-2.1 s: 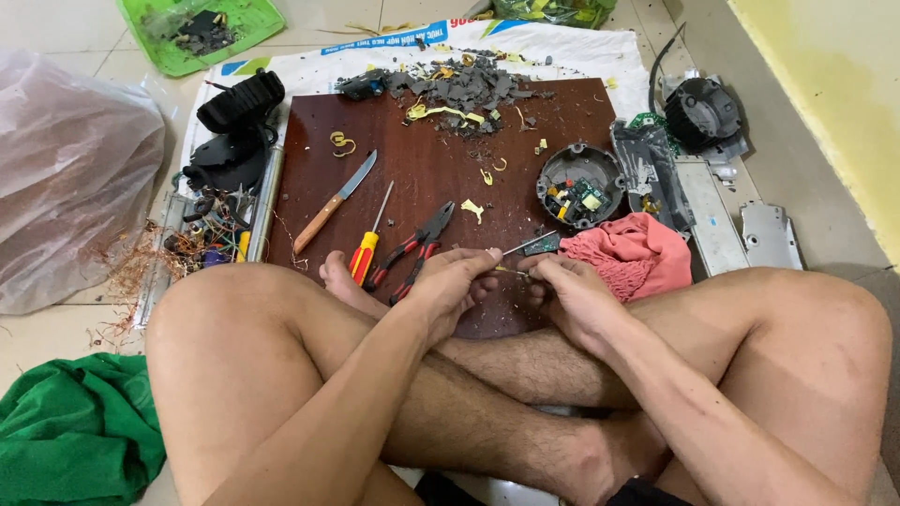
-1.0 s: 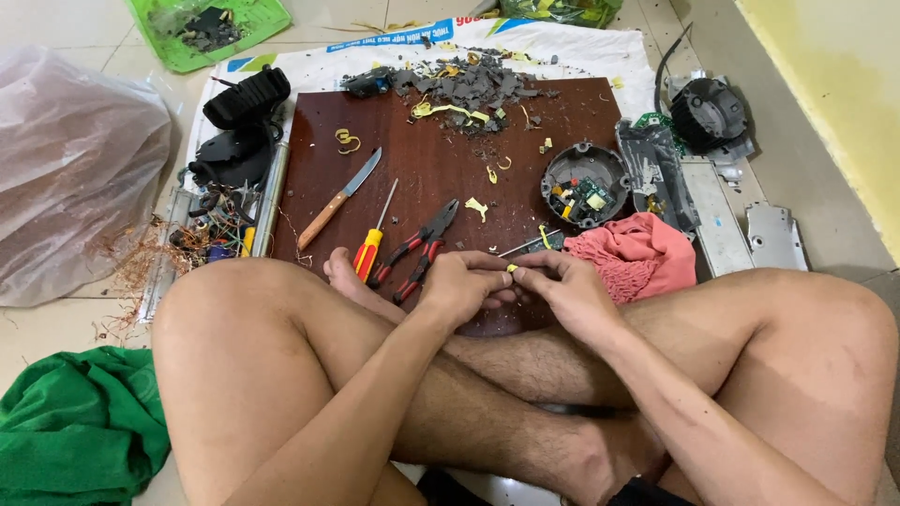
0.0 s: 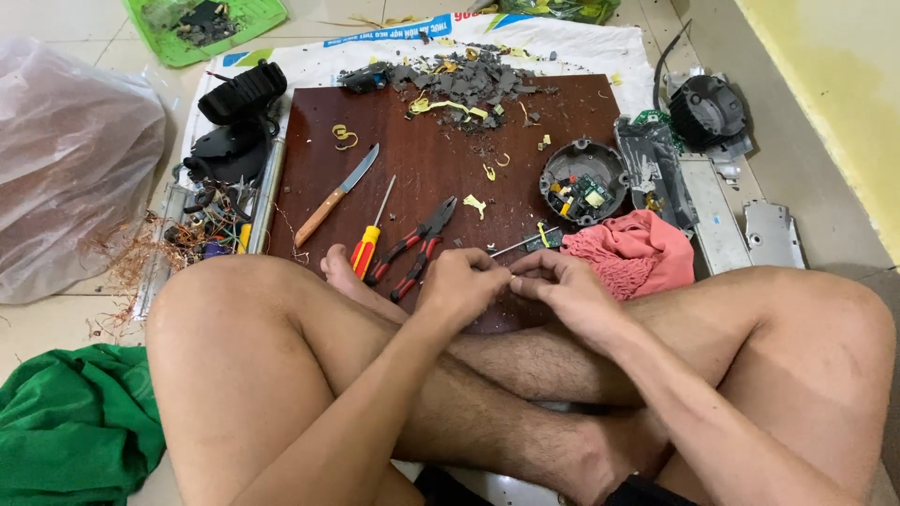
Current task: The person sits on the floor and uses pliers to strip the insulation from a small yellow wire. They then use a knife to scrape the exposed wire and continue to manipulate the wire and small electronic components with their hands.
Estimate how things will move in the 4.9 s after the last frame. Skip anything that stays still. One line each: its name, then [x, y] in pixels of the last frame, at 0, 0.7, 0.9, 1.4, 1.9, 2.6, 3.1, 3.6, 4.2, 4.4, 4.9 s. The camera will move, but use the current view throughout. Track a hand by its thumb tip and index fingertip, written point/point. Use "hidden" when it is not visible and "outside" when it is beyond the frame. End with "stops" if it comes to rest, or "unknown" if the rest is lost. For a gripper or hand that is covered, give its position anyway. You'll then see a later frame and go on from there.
wooden-handled knife: [339, 194] [339, 194] [339, 194] [339, 194] [339, 194] [339, 194] [355, 186] [350, 190] [487, 340] stops
small yellow-taped coil component: [509, 277] [512, 276] [520, 275] [525, 276] [535, 265] [518, 269] [544, 252] [545, 250] [535, 256] stops
short yellow tape strip: hidden hidden [513, 267] [490, 254] [466, 258] [434, 263] stops
left hand: [507, 279]/[504, 276] [512, 273]/[514, 282] [506, 264]/[511, 274] [483, 249]/[491, 263] [476, 254]/[484, 248] [509, 277]/[510, 271] [363, 194]/[346, 190] [357, 201]/[348, 203] [505, 293]/[517, 309] stops
right hand: [510, 285]/[506, 268] [517, 276]/[515, 268] [525, 272]/[518, 260] [528, 276]/[524, 254] [534, 270]/[524, 245] [525, 272]/[520, 256] [547, 253]/[546, 250] [551, 253]/[544, 244] [540, 260]/[532, 247] stops

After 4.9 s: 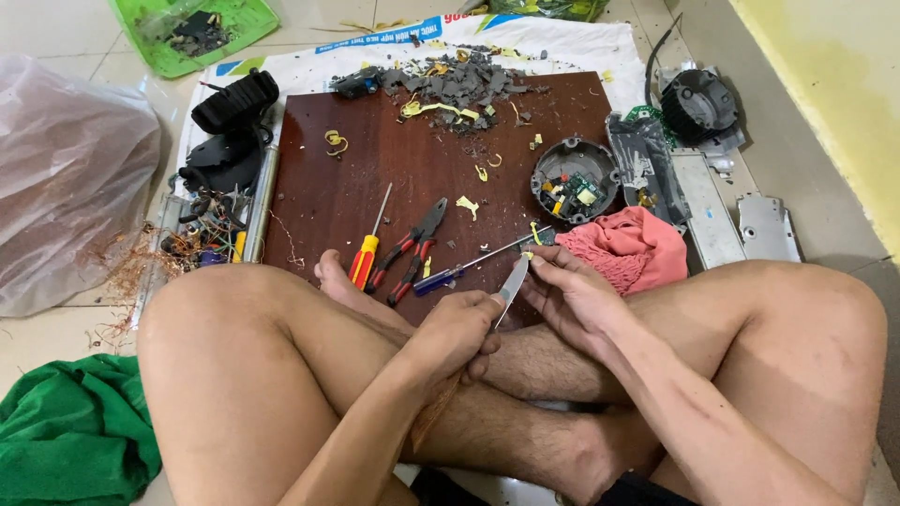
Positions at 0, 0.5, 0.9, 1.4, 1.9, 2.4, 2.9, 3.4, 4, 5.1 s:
wooden-handled knife: [475, 346] [472, 336] [424, 256] [437, 234] [437, 234] [437, 234] [437, 234] [437, 234] [437, 234] [482, 325]
small yellow-taped coil component: [527, 256] [522, 263] [518, 262] [499, 272] [498, 281] [495, 278] [497, 279] [502, 281] [499, 274] [522, 251]
left hand: [499, 299]/[507, 313] [489, 300]/[491, 313] [449, 252]/[428, 243] [494, 278]/[493, 271] [493, 290]/[488, 286] [491, 285]/[491, 276] [492, 286]/[492, 276] [497, 287]/[499, 275] [490, 282]/[492, 267] [491, 296]/[501, 311]
right hand: [533, 259]/[530, 247] [526, 267]/[520, 254] [524, 262]/[523, 251] [505, 269]/[507, 267] [506, 278]/[506, 281] [500, 268]/[498, 279] [506, 274]/[499, 280] [510, 277]/[503, 284] [503, 266]/[503, 278] [524, 250]/[519, 240]

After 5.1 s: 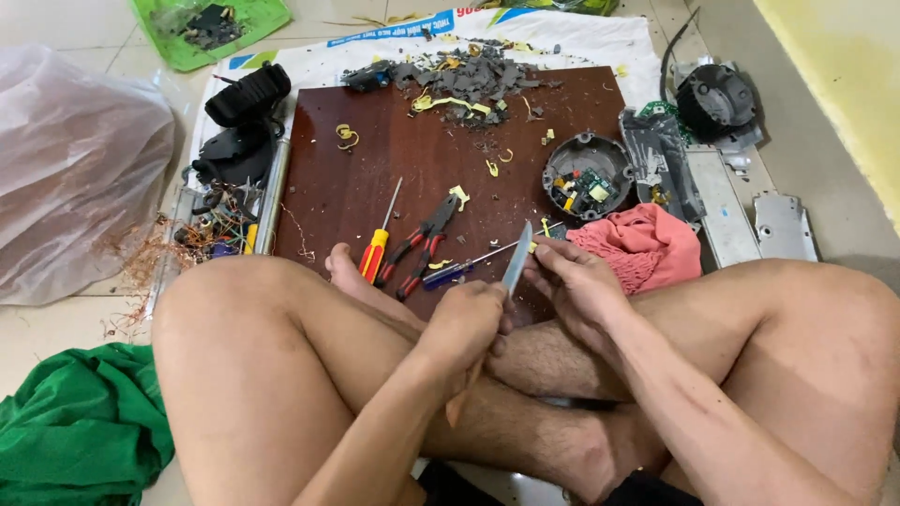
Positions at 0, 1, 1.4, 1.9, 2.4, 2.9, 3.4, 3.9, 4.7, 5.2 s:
wooden-handled knife: [492, 320] [490, 333] [492, 339] [488, 337] [490, 336] [492, 337] [491, 343] [487, 339] [422, 234] [422, 234]
small yellow-taped coil component: [533, 247] [538, 246] [542, 243] [543, 243] [543, 242] [543, 243] [538, 243] [538, 249] [516, 259] [504, 277]
left hand: [502, 291]/[512, 307] [500, 303]/[507, 316] [501, 310]/[520, 339] [501, 312]/[510, 331] [504, 310]/[511, 325] [503, 314]/[515, 332] [502, 309]/[510, 325] [496, 312]/[493, 327] [515, 272]/[508, 252] [502, 286]/[500, 277]
right hand: [535, 246]/[530, 236] [549, 247]/[544, 242] [547, 241]/[542, 239] [547, 238]/[544, 237] [549, 241]/[548, 237] [548, 242]/[544, 238] [545, 242]/[541, 240] [546, 253]/[542, 248] [524, 259]/[525, 251] [511, 273]/[511, 276]

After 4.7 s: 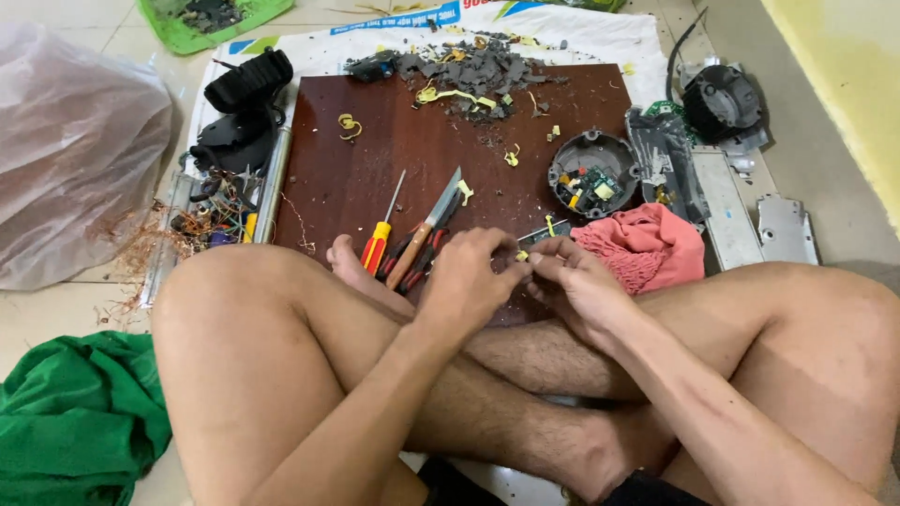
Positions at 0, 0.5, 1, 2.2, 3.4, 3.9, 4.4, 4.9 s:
small yellow-taped coil component: [522, 256] [509, 274] [513, 278] [512, 259] [512, 256] [515, 265] [498, 252] [494, 255]
left hand: [521, 268]/[515, 249] [508, 282]/[506, 273] [512, 286]/[512, 276] [523, 265]/[517, 252] [501, 249]/[499, 241] [526, 276]/[519, 254] [504, 251]/[490, 243] [497, 245]/[486, 231]
right hand: [530, 256]/[530, 248] [517, 269]/[516, 273] [525, 275]/[521, 288] [518, 253]/[521, 268] [525, 263]/[519, 270] [531, 255]/[526, 259] [525, 263]/[524, 267] [512, 288]/[513, 297]

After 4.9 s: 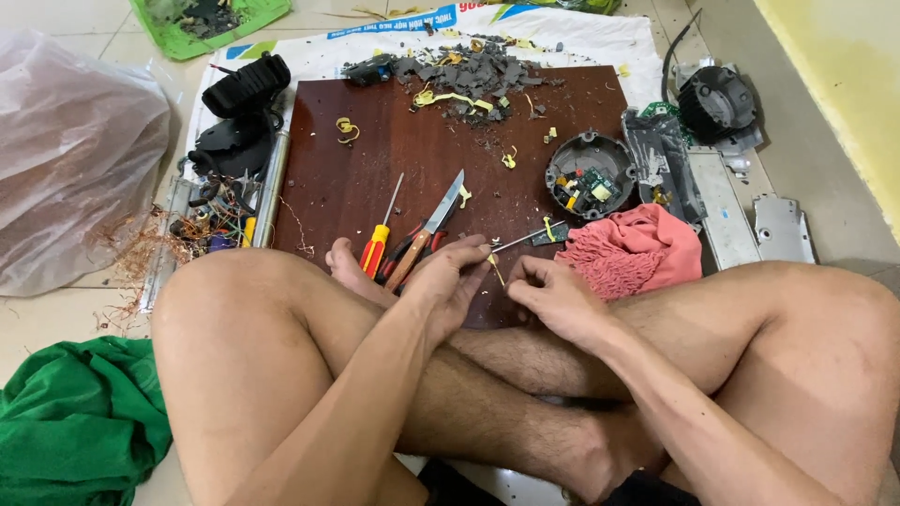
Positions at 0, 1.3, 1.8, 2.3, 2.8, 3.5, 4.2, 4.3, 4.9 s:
small yellow-taped coil component: [489, 257] [513, 269] stops
left hand: [492, 248]/[482, 234] [513, 269]/[507, 270] [512, 262]/[511, 269] [513, 261]/[505, 271] [515, 266]/[512, 266] [512, 273]/[511, 277] [511, 269]/[508, 266] [513, 270]/[507, 265] [511, 268]/[517, 273]
right hand: [508, 290]/[508, 299] [514, 264]/[514, 280] [522, 256]/[523, 268] [516, 270]/[516, 259] [518, 267]/[517, 260] [516, 280]/[517, 286] [523, 269]/[518, 273] [522, 269]/[520, 269] [518, 269]/[516, 281]

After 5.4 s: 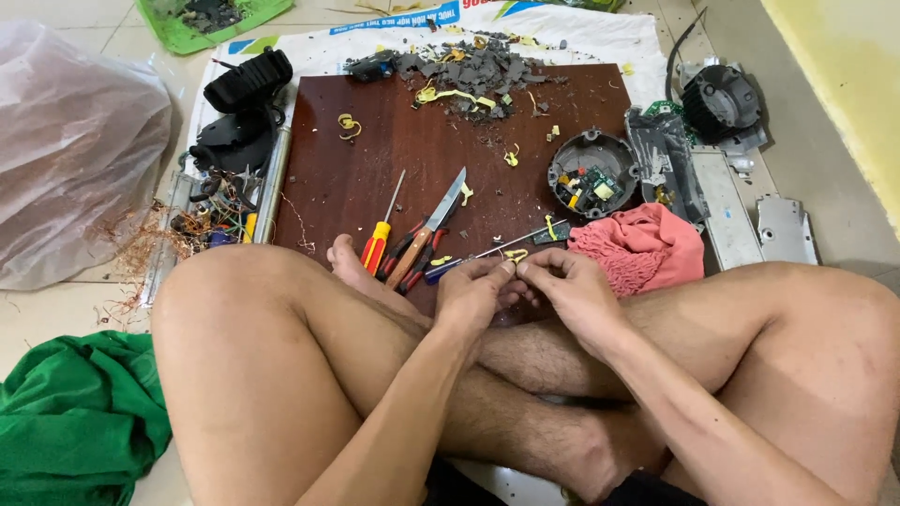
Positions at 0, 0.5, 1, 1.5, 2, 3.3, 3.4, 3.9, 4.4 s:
left hand: [511, 264]/[506, 262] [527, 277]/[525, 275] [514, 276]/[515, 266] [506, 267]/[508, 262] [507, 260]/[504, 253] [511, 268]/[504, 272] [510, 270]/[505, 274] [508, 275]/[510, 287] [517, 271]/[521, 279]
right hand: [523, 266]/[520, 269] [536, 264]/[529, 272] [522, 262]/[522, 273] [533, 260]/[523, 271] [567, 231]/[541, 266] [518, 282]/[512, 289] [517, 291]/[515, 298] [531, 271]/[522, 285] [549, 257]/[553, 266]

